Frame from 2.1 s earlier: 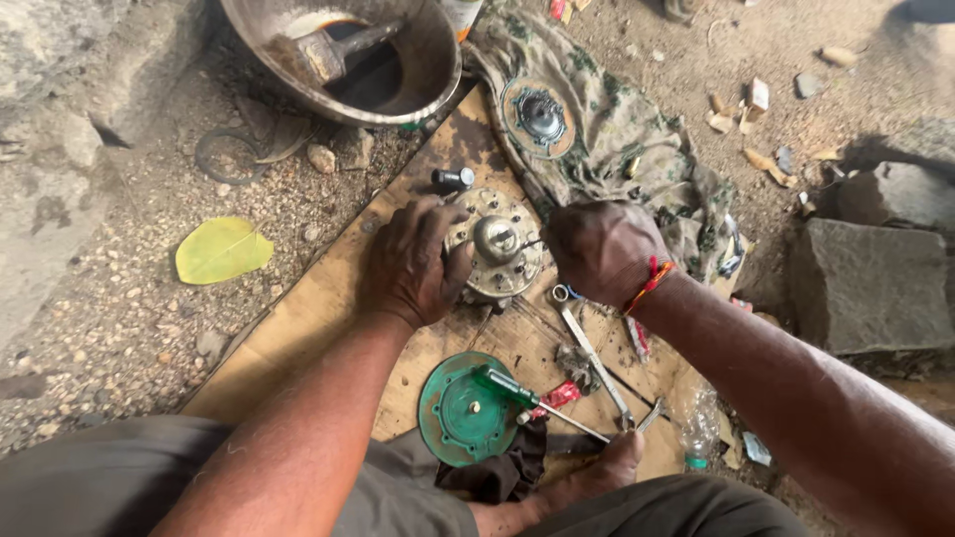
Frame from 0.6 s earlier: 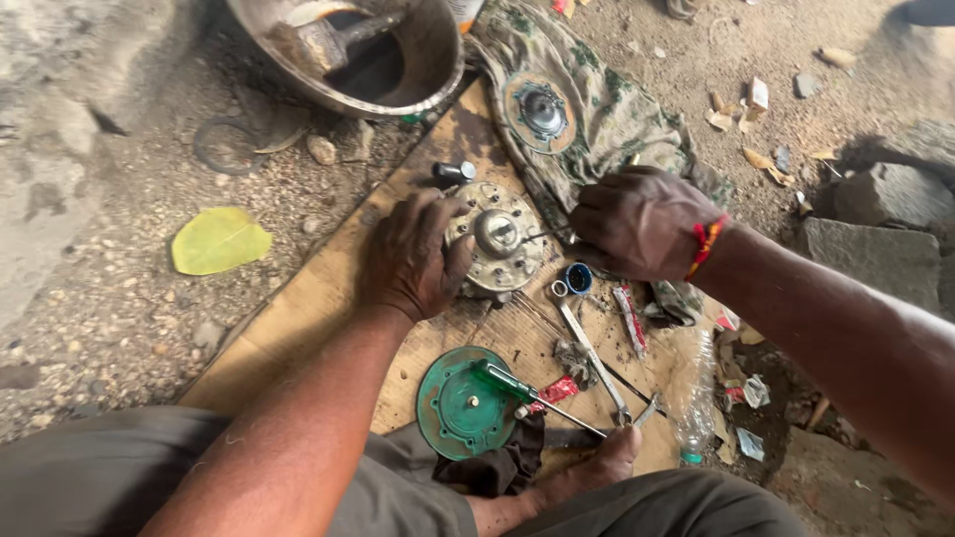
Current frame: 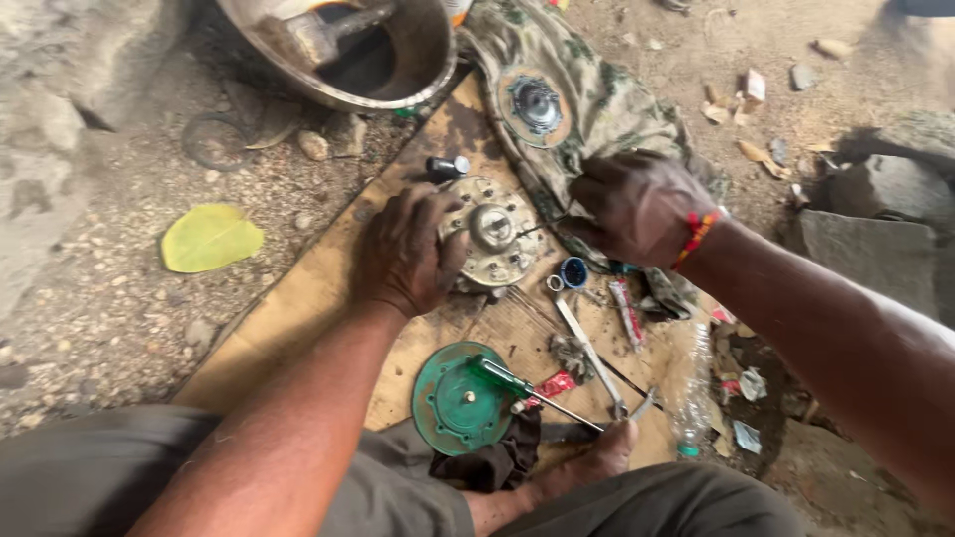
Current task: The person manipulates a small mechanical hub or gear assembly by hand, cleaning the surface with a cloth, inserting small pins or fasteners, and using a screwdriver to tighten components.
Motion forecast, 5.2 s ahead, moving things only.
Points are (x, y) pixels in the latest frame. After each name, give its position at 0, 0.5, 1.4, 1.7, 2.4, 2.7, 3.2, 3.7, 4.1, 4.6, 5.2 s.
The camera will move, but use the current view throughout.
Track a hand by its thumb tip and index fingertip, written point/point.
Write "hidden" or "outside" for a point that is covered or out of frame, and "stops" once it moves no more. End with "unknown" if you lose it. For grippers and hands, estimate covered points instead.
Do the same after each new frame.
right hand: (555, 222)/(586, 200) (558, 230)/(584, 217) (542, 209)/(564, 249) (546, 234)/(581, 219) (534, 220)/(563, 246) (543, 247)/(571, 218) (552, 223)/(572, 202) (547, 248)/(572, 228) (557, 195)/(565, 214) (542, 213)/(579, 253) (553, 202)/(577, 198)

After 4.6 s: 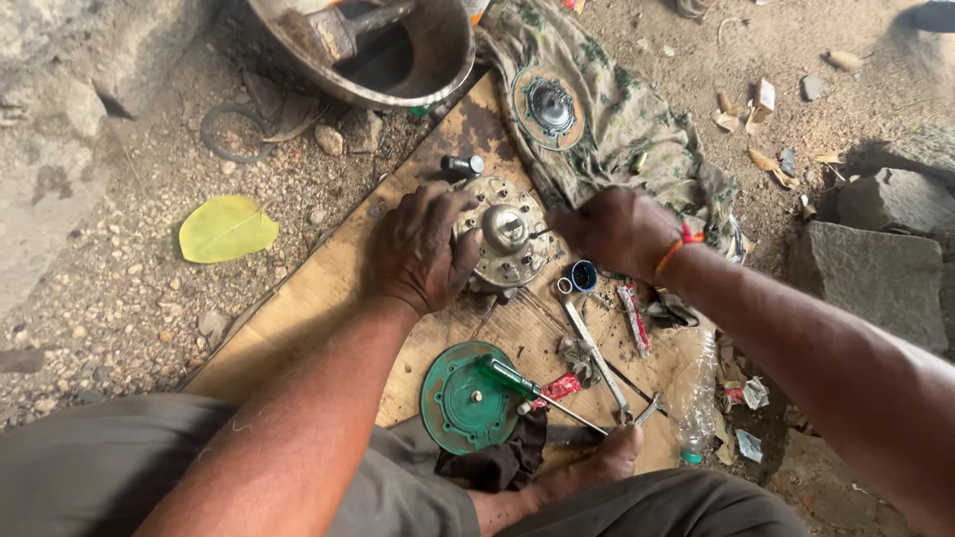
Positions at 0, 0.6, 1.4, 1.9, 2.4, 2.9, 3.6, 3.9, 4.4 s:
green-handled socket driver: (419, 112) (419, 112) hidden hidden hidden (430, 107) (429, 98) stops
left hand: (470, 234)/(461, 197) (470, 231)/(464, 196) (470, 236)/(462, 193) (466, 232)/(458, 197) (473, 230)/(461, 189) (433, 147)/(425, 139) (425, 131)/(404, 99) (424, 124)/(406, 112) (426, 112)/(414, 115)
right hand: (556, 219)/(591, 260) (567, 208)/(590, 205) (554, 202)/(579, 214) (560, 231)/(590, 241) (549, 270)/(566, 248) (541, 284)/(549, 267) (547, 281)/(551, 256) (541, 287)/(546, 259) (529, 304)/(530, 287)

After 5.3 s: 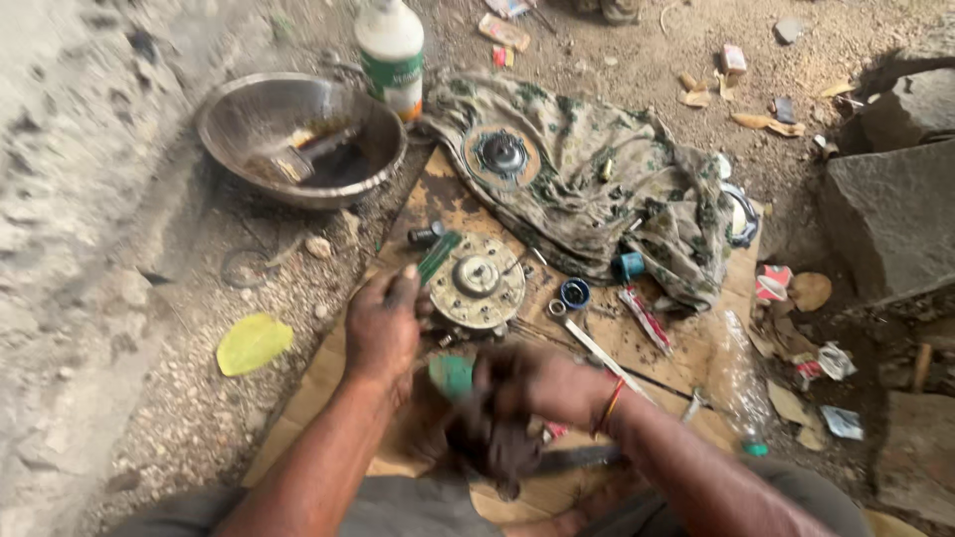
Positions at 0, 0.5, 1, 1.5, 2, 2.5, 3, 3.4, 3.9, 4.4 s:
green-handled socket driver: (433, 261) (436, 248) (444, 266) (453, 286) (439, 333) (581, 267) (557, 277) (537, 263) (548, 273) (490, 286)
dark brown rag: (492, 440) (494, 458) (473, 343) (503, 318) (499, 424) stops
left hand: (414, 269)/(428, 273) (419, 266)/(434, 270) (461, 324)/(480, 328) (424, 283)/(436, 288) (455, 296)/(440, 266) (490, 330)/(456, 247) (482, 334)/(457, 249) (485, 336)/(456, 249) (488, 338)/(455, 249) (493, 334)/(458, 245)
right hand: (502, 415)/(491, 403) (482, 462)/(451, 433) (454, 338)/(446, 283) (517, 276)/(493, 283) (462, 357)/(481, 314) (588, 265)/(606, 261) (568, 283)/(583, 275) (543, 276)/(552, 269) (592, 310)/(537, 287) (482, 301)/(491, 277)

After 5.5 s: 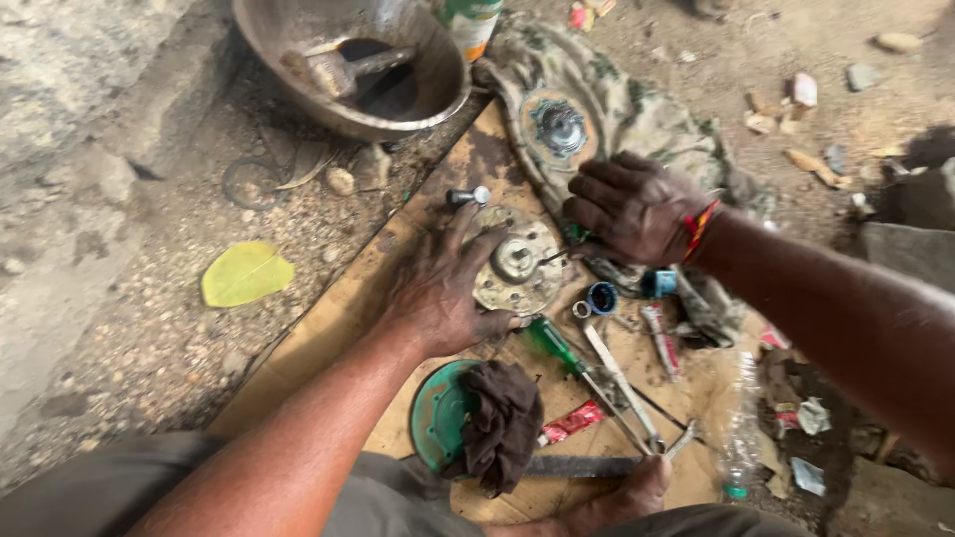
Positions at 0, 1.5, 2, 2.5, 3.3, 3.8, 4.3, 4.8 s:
round metal hub assembly: (515, 263) (504, 275) (505, 277) (504, 269) (500, 277) (496, 277) (501, 278) (496, 284)
thin metal hex key: (557, 257) (511, 226) (502, 233) (492, 228) (494, 231) (500, 229) (517, 228) (511, 231)
green-handled socket driver: (576, 233) hidden hidden hidden (529, 231) (461, 151) (559, 205) (556, 250)
left hand: (516, 329)/(504, 226) (501, 323)/(471, 210) (505, 322)/(472, 207) (505, 323)/(481, 208) (482, 309)/(471, 209) (493, 321)/(475, 204) (508, 324)/(472, 207) (508, 329)/(465, 204)
right hand: (569, 252)/(580, 206) (527, 221)/(539, 221) (516, 231)/(530, 228) (506, 218)/(522, 211) (519, 309)/(496, 266) (456, 165)/(460, 138) (571, 179)/(574, 186) (592, 295)/(544, 255)

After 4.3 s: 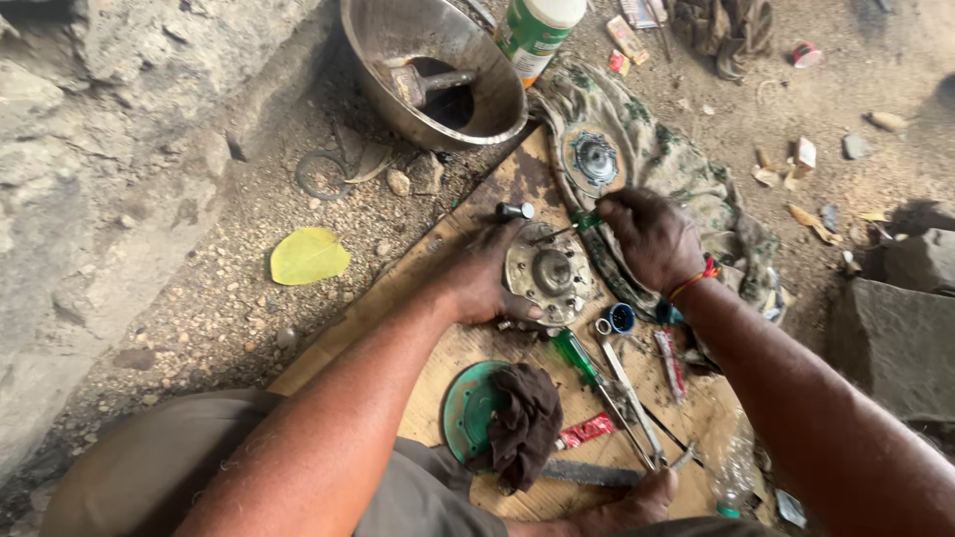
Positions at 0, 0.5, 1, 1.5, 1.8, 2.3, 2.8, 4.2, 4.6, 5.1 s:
thin metal hex key: (552, 236) (549, 237) (546, 235) (543, 232) (541, 231) (531, 236) (575, 296) hidden (573, 294) (563, 297)
green-handled socket driver: (591, 221) (585, 260) (520, 268) (521, 232) (522, 210) (523, 172) (595, 242) (537, 229) (616, 247) (600, 327)
left hand: (539, 320)/(513, 213) (540, 323)/(507, 209) (538, 312)/(502, 222) (545, 318)/(502, 225) (543, 313)/(507, 213) (524, 309)/(506, 227) (511, 289)/(514, 210) (538, 303)/(507, 223) (539, 315)/(504, 211) (539, 314)/(502, 212)
right hand: (607, 198)/(604, 206) (613, 303)/(573, 263) (528, 255)/(523, 247) (486, 192)/(496, 196) (516, 131)/(519, 155) (519, 149)/(513, 171) (613, 221)/(592, 226) (538, 237)/(536, 209) (619, 230)/(603, 242) (632, 377)/(608, 325)

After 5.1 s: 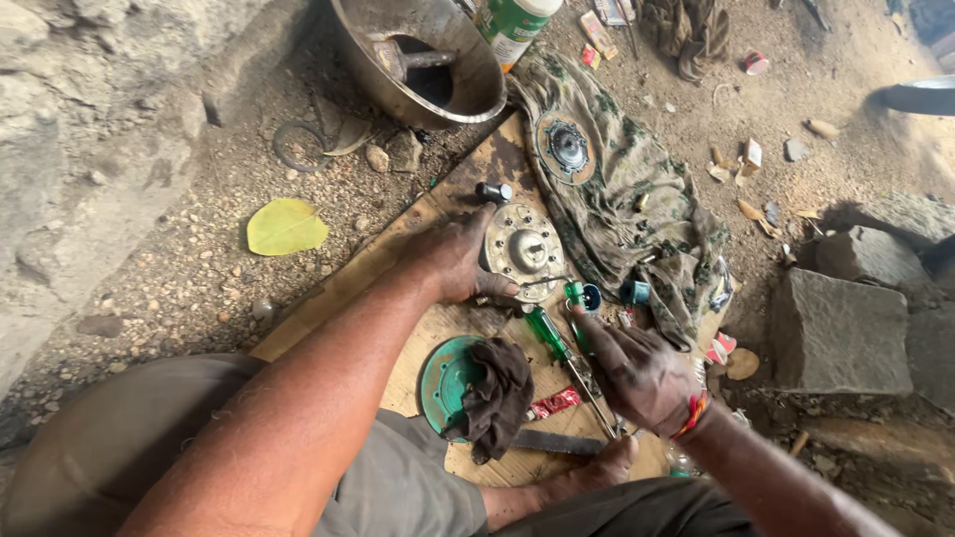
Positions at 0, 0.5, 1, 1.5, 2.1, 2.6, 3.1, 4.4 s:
thin metal hex key: (543, 282) hidden hidden hidden (562, 235) stops
green-handled socket driver: (577, 310) (541, 344) (530, 296) (520, 249) (585, 171) (568, 176) (555, 158) (600, 260)
left hand: (519, 299)/(484, 200) (466, 266)/(484, 203) (522, 296)/(487, 195) (457, 270)/(482, 203) (518, 294)/(487, 205) (525, 300)/(489, 203) (527, 301)/(490, 207) (518, 294)/(491, 194)
right hand: (606, 358)/(586, 308) (547, 350)/(514, 313) (494, 236)/(503, 240) (509, 263)/(525, 261) (585, 168)/(573, 202) (567, 178)/(560, 203) (555, 159)/(550, 196) (617, 285)/(585, 270)

